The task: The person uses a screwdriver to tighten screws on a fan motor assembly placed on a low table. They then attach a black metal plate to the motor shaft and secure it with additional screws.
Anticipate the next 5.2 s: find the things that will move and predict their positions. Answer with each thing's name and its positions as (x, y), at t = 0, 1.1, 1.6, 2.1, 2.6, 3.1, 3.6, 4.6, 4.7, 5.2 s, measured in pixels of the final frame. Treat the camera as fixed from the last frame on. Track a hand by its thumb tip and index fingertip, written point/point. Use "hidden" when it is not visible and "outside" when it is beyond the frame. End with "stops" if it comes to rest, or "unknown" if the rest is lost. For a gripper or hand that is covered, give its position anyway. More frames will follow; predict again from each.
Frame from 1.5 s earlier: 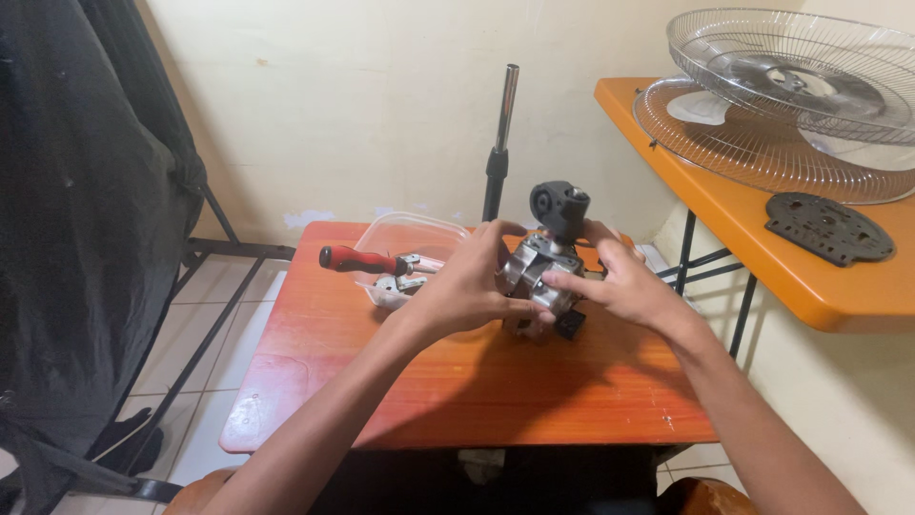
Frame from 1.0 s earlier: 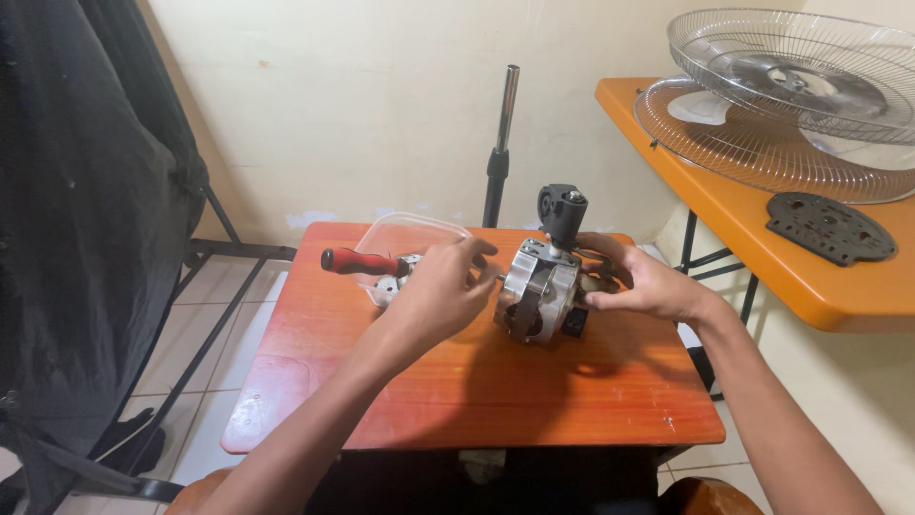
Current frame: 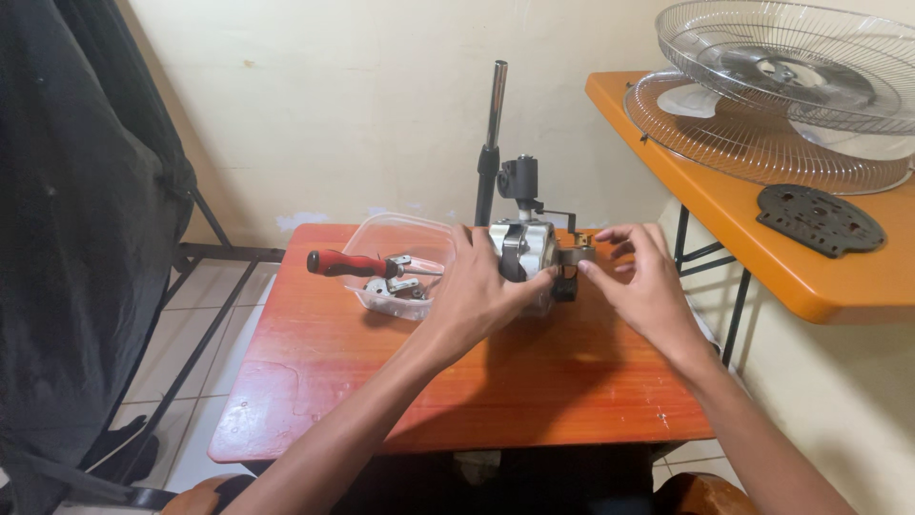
silver fan motor assembly: (526, 259) (565, 261) (566, 252) (568, 217) (544, 178) (521, 95) (514, 79) (495, 102) (487, 113) (479, 129)
left hand: (552, 277)/(486, 237) (526, 229)/(524, 238) (535, 249)/(536, 233) (541, 209)/(536, 184) (528, 162)/(502, 173) (503, 78)/(485, 71) (496, 48)/(484, 72) (512, 108)/(451, 93) (500, 102)/(449, 87) (490, 135)/(442, 106)
right hand: (584, 268)/(602, 238) (588, 281)/(595, 235) (594, 244)/(588, 239) (608, 211)/(590, 216) (585, 177)/(564, 175) (557, 99)/(546, 95) (550, 71)/(540, 89) (521, 121)/(511, 125) (508, 130)/(495, 132) (519, 183)/(513, 156)

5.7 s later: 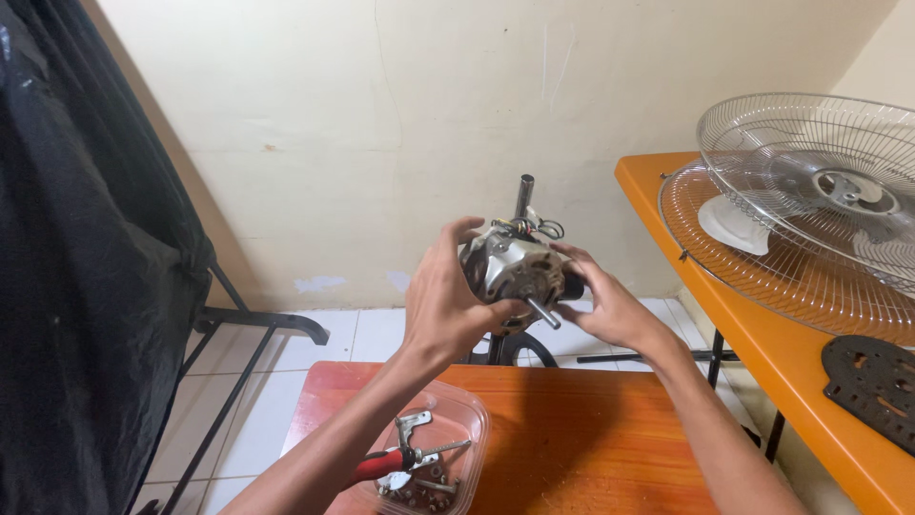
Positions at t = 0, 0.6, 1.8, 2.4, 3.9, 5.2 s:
silver fan motor assembly: (515, 276) (532, 268) (561, 91) (547, 93) (545, 125) (546, 126)
left hand: (518, 309)/(473, 224) (539, 290)/(509, 185) (537, 184)/(521, 151) (533, 186)/(527, 154) (533, 203)/(528, 169) (539, 210)/(531, 177)
right hand: (555, 314)/(552, 250) (536, 317)/(529, 274) (541, 151)/(578, 105) (531, 152)/(571, 99) (527, 182)/(600, 131) (540, 187)/(575, 149)

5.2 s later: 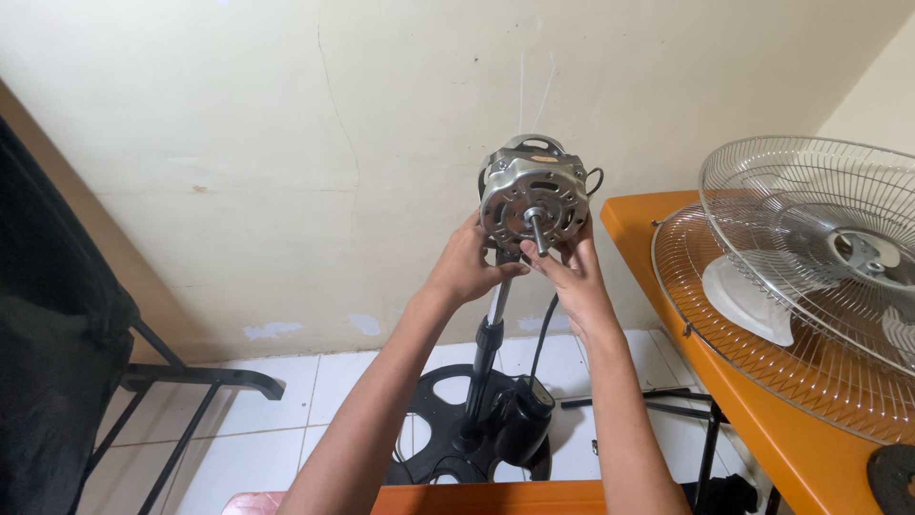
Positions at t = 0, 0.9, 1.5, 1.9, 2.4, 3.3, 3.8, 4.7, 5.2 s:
silver fan motor assembly: (533, 196) (533, 194) (539, 217) stops
red-handled screwdriver: outside outside outside outside outside (433, 466) (444, 460) (429, 435) (466, 472)
left hand: (525, 273)/(515, 231) (500, 299)/(498, 229) (456, 342)/(462, 307) (405, 498)/(382, 454) outside outside/(425, 447) (433, 471)/(447, 465) (425, 493)/(429, 475) outside
right hand: (525, 250)/(564, 200) (555, 237)/(549, 216) (487, 345)/(496, 303) outside/(402, 486) (477, 507)/(454, 475) (485, 485)/(468, 462) (477, 464)/(467, 450) (465, 513)/(458, 490) outside/(508, 461)

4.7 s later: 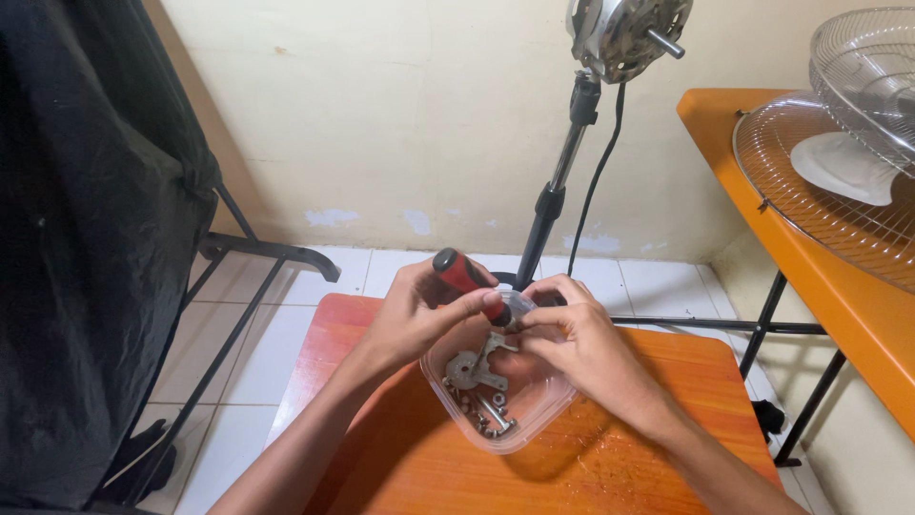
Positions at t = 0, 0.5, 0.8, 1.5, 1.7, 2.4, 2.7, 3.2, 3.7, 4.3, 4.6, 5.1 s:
red-handled screwdriver: (482, 292) (527, 319) (645, 295) outside (908, 282) (823, 232) (698, 197) (501, 169) (453, 189) (465, 206) stops
clear plastic container of hardware: (499, 379) (516, 371) stops
black perforated metal plate: outside outside outside outside outside (914, 264) (814, 192) (599, 149) (533, 161) (542, 179) stops
left hand: (492, 297)/(494, 291) (537, 346)/(565, 309) (663, 313)/(640, 305) outside/(889, 284) outside/(876, 295) (854, 238)/(810, 261) (752, 215)/(719, 201) (562, 181)/(558, 149) (506, 190)/(499, 167) (512, 208)/(506, 183) stops
right hand: (518, 342)/(512, 326) (567, 326)/(578, 263) (688, 316)/(726, 247) (914, 336)/outside (909, 341)/outside outside (849, 210)/(861, 182) (636, 155)/(637, 134) (546, 288)/(572, 246) (488, 404)/(479, 393) (507, 411)/(496, 405) (510, 423)/(506, 414)

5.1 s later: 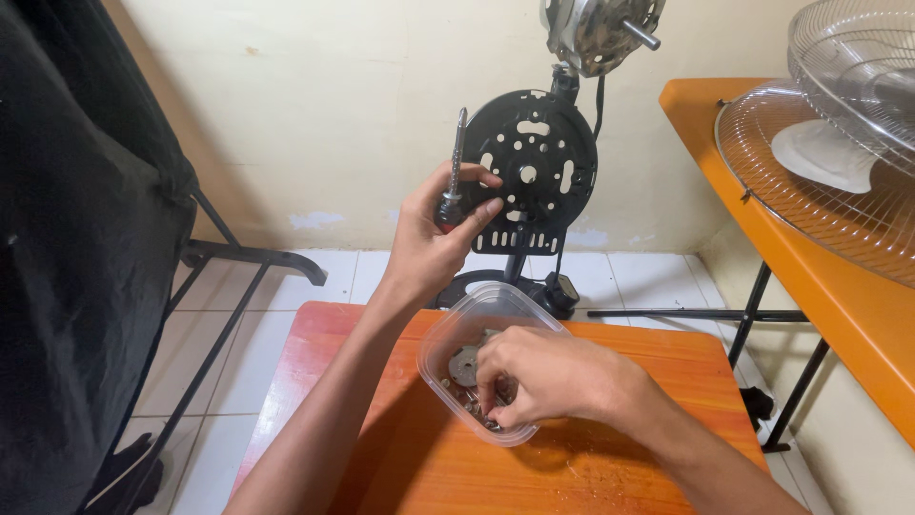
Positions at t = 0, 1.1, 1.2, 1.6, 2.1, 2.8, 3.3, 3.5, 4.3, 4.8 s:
red-handled screwdriver: (450, 205) (455, 219) (456, 219) (474, 225) (478, 228) (474, 213) (467, 169) (473, 143) (492, 109) (492, 98)
black perforated metal plate: (528, 173) (533, 192) (535, 192) (558, 195) (563, 198) (560, 186) (544, 141) (548, 123) (571, 88) (570, 58)
small metal screw: hidden (577, 175) (585, 161) (591, 134) (587, 139) (648, 103) (638, 78) (619, 80) (679, 33) (642, 33)
left hand: (496, 208)/(489, 185) (503, 225)/(495, 204) (506, 224)/(501, 200) (519, 230)/(520, 205) (523, 236)/(525, 210) (522, 215)/(502, 152) (517, 164)/(483, 110) (520, 141)/(491, 102) (536, 100)/(509, 66) (537, 82)/(507, 56)
right hand: (501, 419)/(497, 410) (593, 190)/(588, 169) (603, 175)/(602, 151) (602, 149)/(600, 124) (596, 154)/(593, 126) (661, 112)/(658, 90) (649, 85)/(640, 76) (631, 89)/(621, 73) (680, 46)/(679, 31) (643, 48)/(645, 30)

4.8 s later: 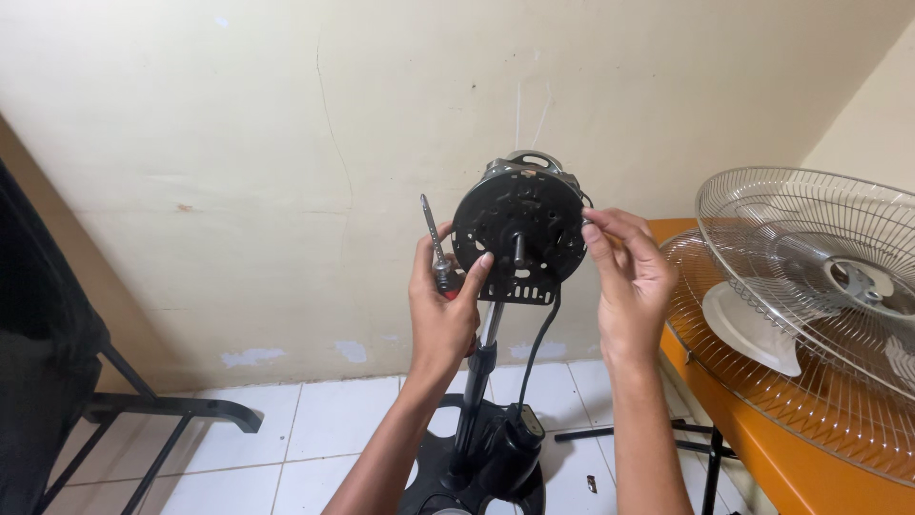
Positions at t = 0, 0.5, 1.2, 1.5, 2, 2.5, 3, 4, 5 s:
small metal screw: (586, 219) (567, 221) (597, 216) (584, 221) (586, 225) (586, 224) (591, 223) (592, 234) (598, 221)
left hand: (487, 260)/(457, 225) (473, 249)/(448, 223) (483, 255)/(469, 246) (479, 242)/(463, 230) (484, 250)/(470, 241) (480, 253)/(467, 242) (475, 250)/(462, 240) (483, 262)/(468, 254) (483, 259)/(470, 251)

